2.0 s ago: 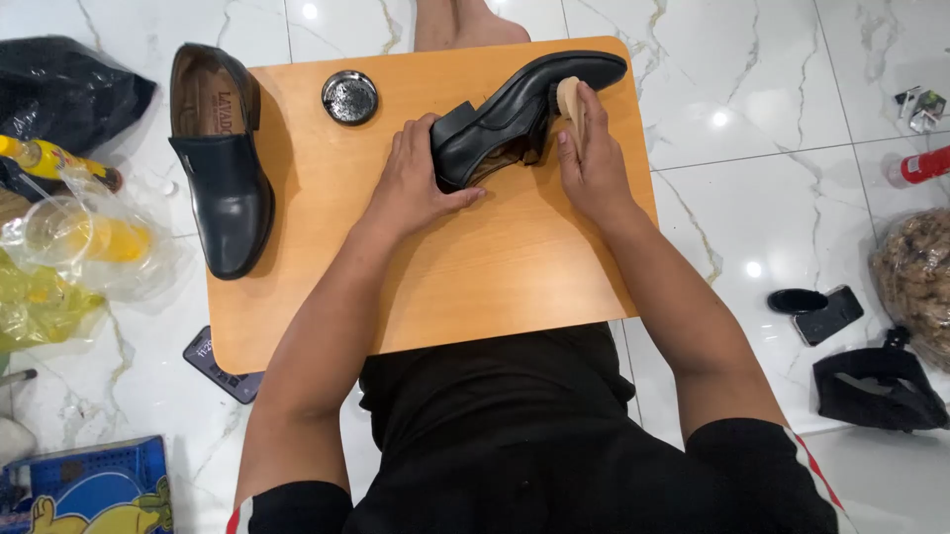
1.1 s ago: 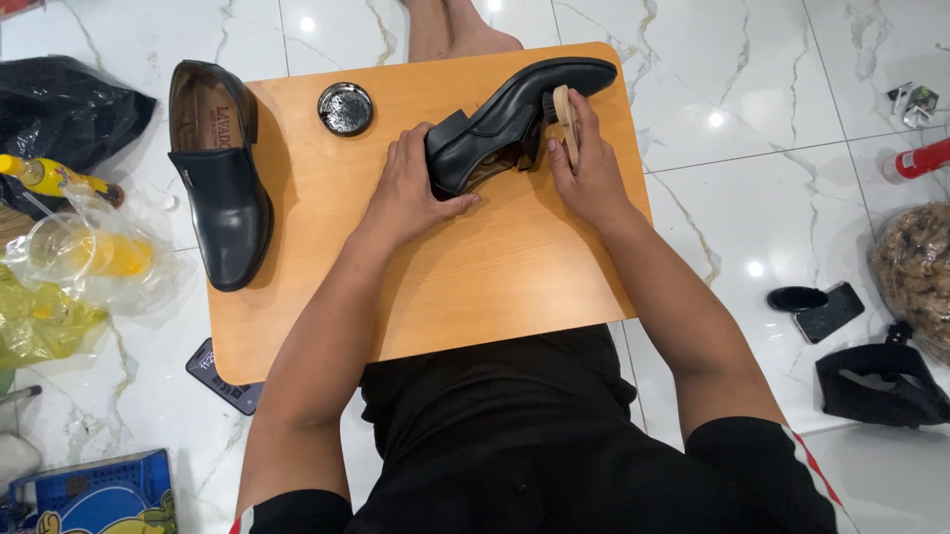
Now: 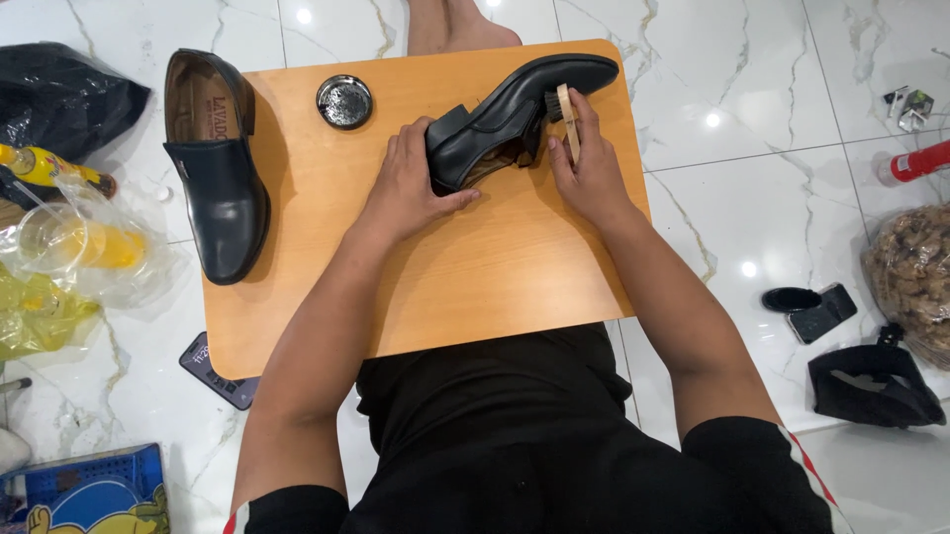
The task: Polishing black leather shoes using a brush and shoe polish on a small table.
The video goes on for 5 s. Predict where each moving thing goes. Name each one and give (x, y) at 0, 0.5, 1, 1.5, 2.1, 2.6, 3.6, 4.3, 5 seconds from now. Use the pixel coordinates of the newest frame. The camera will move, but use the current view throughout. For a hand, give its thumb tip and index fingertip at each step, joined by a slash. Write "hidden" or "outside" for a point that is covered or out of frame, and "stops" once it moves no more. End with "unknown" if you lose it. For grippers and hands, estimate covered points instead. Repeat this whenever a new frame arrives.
black leather shoe: (511, 113) (512, 113) (510, 113) (496, 115) (514, 109) (507, 112) (518, 106) (494, 96) (487, 98)
wooden shoe brush: (564, 114) (566, 115) (559, 112) (527, 161) (577, 116) (577, 100) (592, 53) (545, 74) (538, 77)
left hand: (474, 197)/(433, 122) (472, 198)/(435, 122) (472, 194)/(431, 119) (473, 194)/(429, 118) (480, 187)/(439, 115) (470, 200)/(432, 108) (473, 191)/(473, 111) (455, 148)/(427, 97) (450, 143)/(424, 104)
right hand: (555, 141)/(572, 91) (556, 141)/(570, 91) (562, 131)/(562, 129) (518, 107)/(539, 120) (578, 71)/(573, 80) (574, 97)/(593, 82) (573, 79)/(564, 104) (542, 92)/(550, 115) (536, 99)/(542, 117)

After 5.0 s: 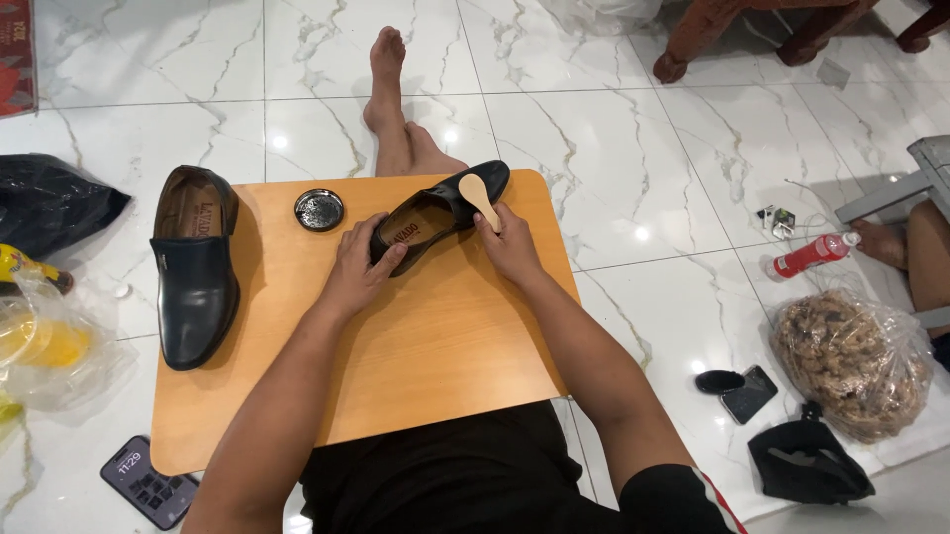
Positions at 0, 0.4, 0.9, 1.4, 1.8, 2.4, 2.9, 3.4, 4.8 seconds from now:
wooden shoe brush: (478, 197) (479, 194) (506, 183) (484, 187) (477, 189) (470, 196) (469, 193) (469, 194) (469, 203)
left hand: (406, 245)/(386, 217) (419, 272)/(385, 220) (425, 268)/(388, 216) (417, 271)/(385, 230) (418, 273)/(385, 228) (413, 268)/(381, 224) (414, 272)/(381, 226) stops
right hand: (478, 213)/(484, 226) (477, 209)/(487, 227) (492, 204)/(492, 223) (487, 210)/(486, 229) (489, 206)/(486, 241) (480, 209)/(484, 246) (473, 210)/(479, 243) (470, 215)/(477, 236) (468, 226)/(477, 246)

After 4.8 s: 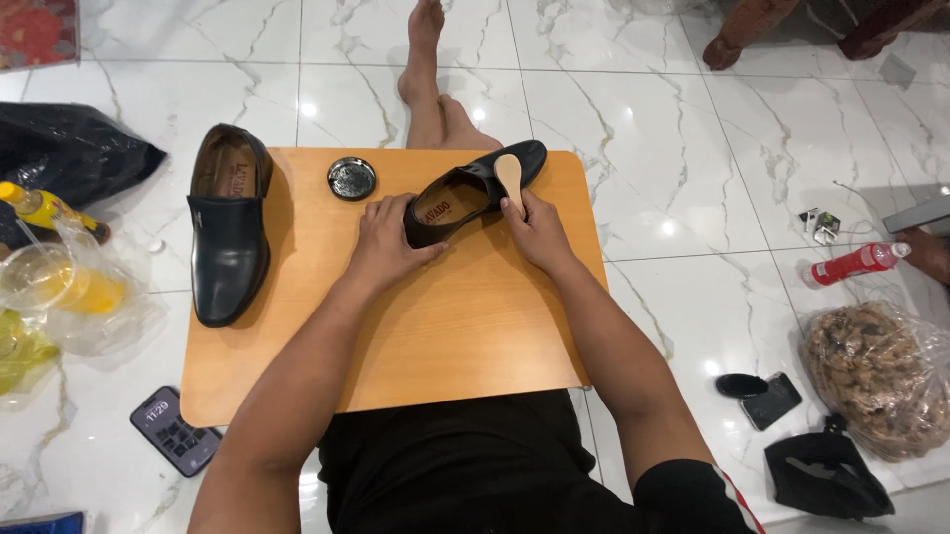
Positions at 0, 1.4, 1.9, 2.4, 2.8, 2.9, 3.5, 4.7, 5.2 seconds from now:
black leather shoe: (472, 191) (480, 188) (464, 182) (475, 191) (479, 182) (476, 180) (478, 182) (495, 192) (481, 200)
wooden shoe brush: (509, 178) (528, 167) (536, 166) (494, 180) (533, 167) (509, 178) (527, 157) (474, 194) (501, 178)
left hand: (446, 249)/(417, 198) (453, 247)/(422, 198) (445, 221)/(417, 210) (443, 240)/(419, 205) (427, 239)/(423, 183) (424, 240)/(421, 178) (420, 238)/(423, 185) (438, 227)/(444, 213) (441, 226)/(433, 210)
right hand: (506, 201)/(513, 222) (531, 186)/(514, 202) (548, 184)/(537, 159) (507, 202)/(502, 166) (540, 191)/(539, 156) (523, 198)/(517, 168) (535, 182)/(532, 148) (486, 213)/(478, 188) (506, 195)/(504, 171)

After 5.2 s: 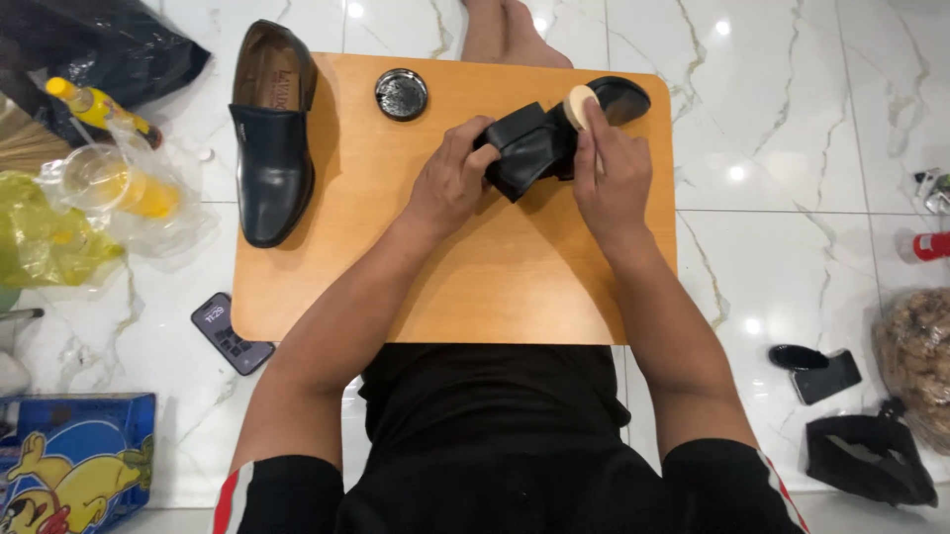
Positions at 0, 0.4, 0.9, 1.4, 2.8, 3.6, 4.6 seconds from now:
black leather shoe: (552, 136) (576, 137) (563, 122) (571, 124) (559, 120) (560, 120) (564, 134)
wooden shoe brush: (582, 111) (607, 109) (630, 107) (650, 105) (613, 123) (613, 127) (601, 137)
left hand: (501, 164)/(495, 146) (523, 160)/(526, 139) (526, 144)/(522, 116) (501, 177)/(509, 124) (497, 153)/(490, 141) (495, 161)/(490, 146) (514, 171)/(496, 165)
right hand: (585, 133)/(586, 102) (531, 168)/(525, 138) (636, 132)/(624, 127) (641, 128)/(647, 112) (597, 140)/(609, 145) (594, 142)/(603, 148) (584, 152)/(589, 144)

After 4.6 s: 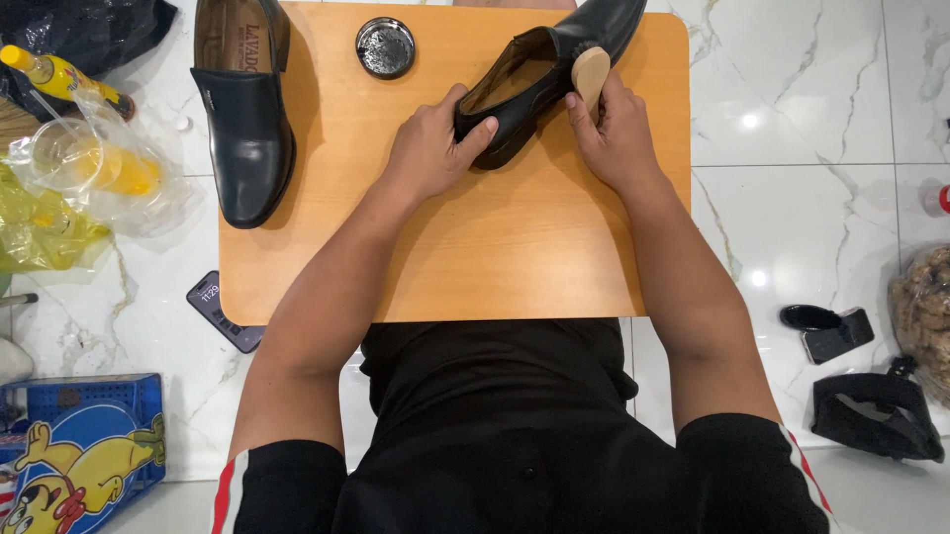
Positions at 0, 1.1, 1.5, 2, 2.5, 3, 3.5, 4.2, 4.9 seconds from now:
black leather shoe: (548, 74) (547, 75) (548, 75) (548, 74) (547, 74) (548, 76) (557, 63) (557, 68) (558, 52)
wooden shoe brush: (589, 77) (588, 80) (589, 79) (589, 79) (588, 79) (589, 81) (603, 71) (600, 83) (609, 75)
left hand: (491, 119)/(472, 113) (489, 119)/(470, 107) (487, 119)/(472, 109) (490, 118)/(469, 106) (490, 120)/(469, 106) (490, 122)/(470, 111) (514, 128)/(478, 109) (510, 131)/(480, 101) (519, 140)/(475, 103)
right hand: (570, 96)/(577, 85) (568, 97)/(576, 88) (569, 98)/(576, 88) (569, 97)/(577, 87) (569, 97)/(577, 88) (567, 99)/(577, 89) (583, 99)/(597, 97) (578, 106)/(594, 100) (587, 92)/(599, 81)

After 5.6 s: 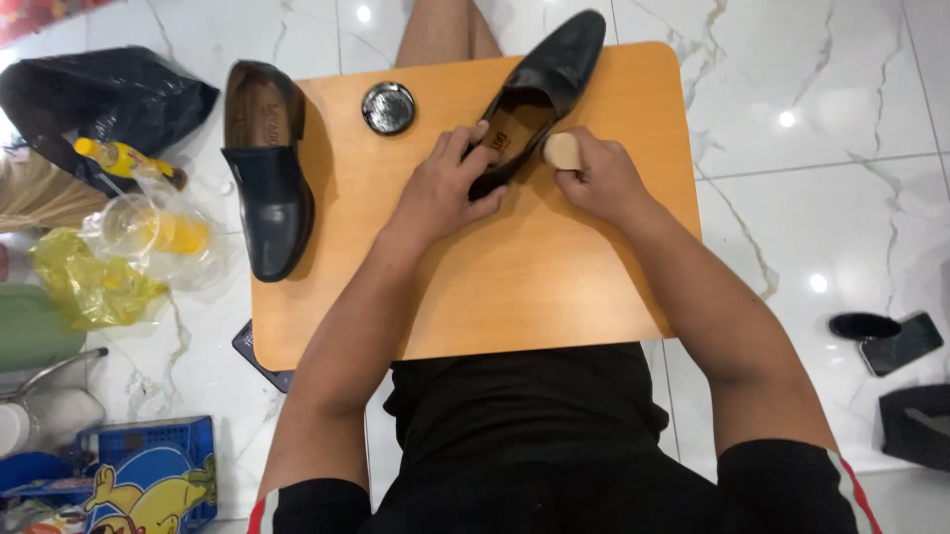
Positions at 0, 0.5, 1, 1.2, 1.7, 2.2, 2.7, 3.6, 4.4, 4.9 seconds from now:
wooden shoe brush: (563, 153) (541, 190) (536, 183) (532, 183) (519, 186) (551, 149) (551, 148) (563, 142) (563, 152) (576, 133)
left hand: (501, 190)/(491, 161) (493, 181)/(492, 163) (490, 175)/(491, 154) (491, 176)/(486, 162) (493, 171)/(474, 168) (504, 181)/(473, 150) (495, 176)/(466, 134) (472, 164)/(439, 109) (442, 161)/(444, 101) (436, 160)/(457, 116)
right hand: (560, 167)/(564, 152) (545, 195)/(526, 174) (546, 194)/(544, 163) (537, 194)/(539, 162) (526, 198)/(521, 165) (558, 171)/(559, 132) (555, 169)/(558, 129) (566, 163)/(562, 133) (560, 169)/(558, 145) (570, 148)/(573, 129)

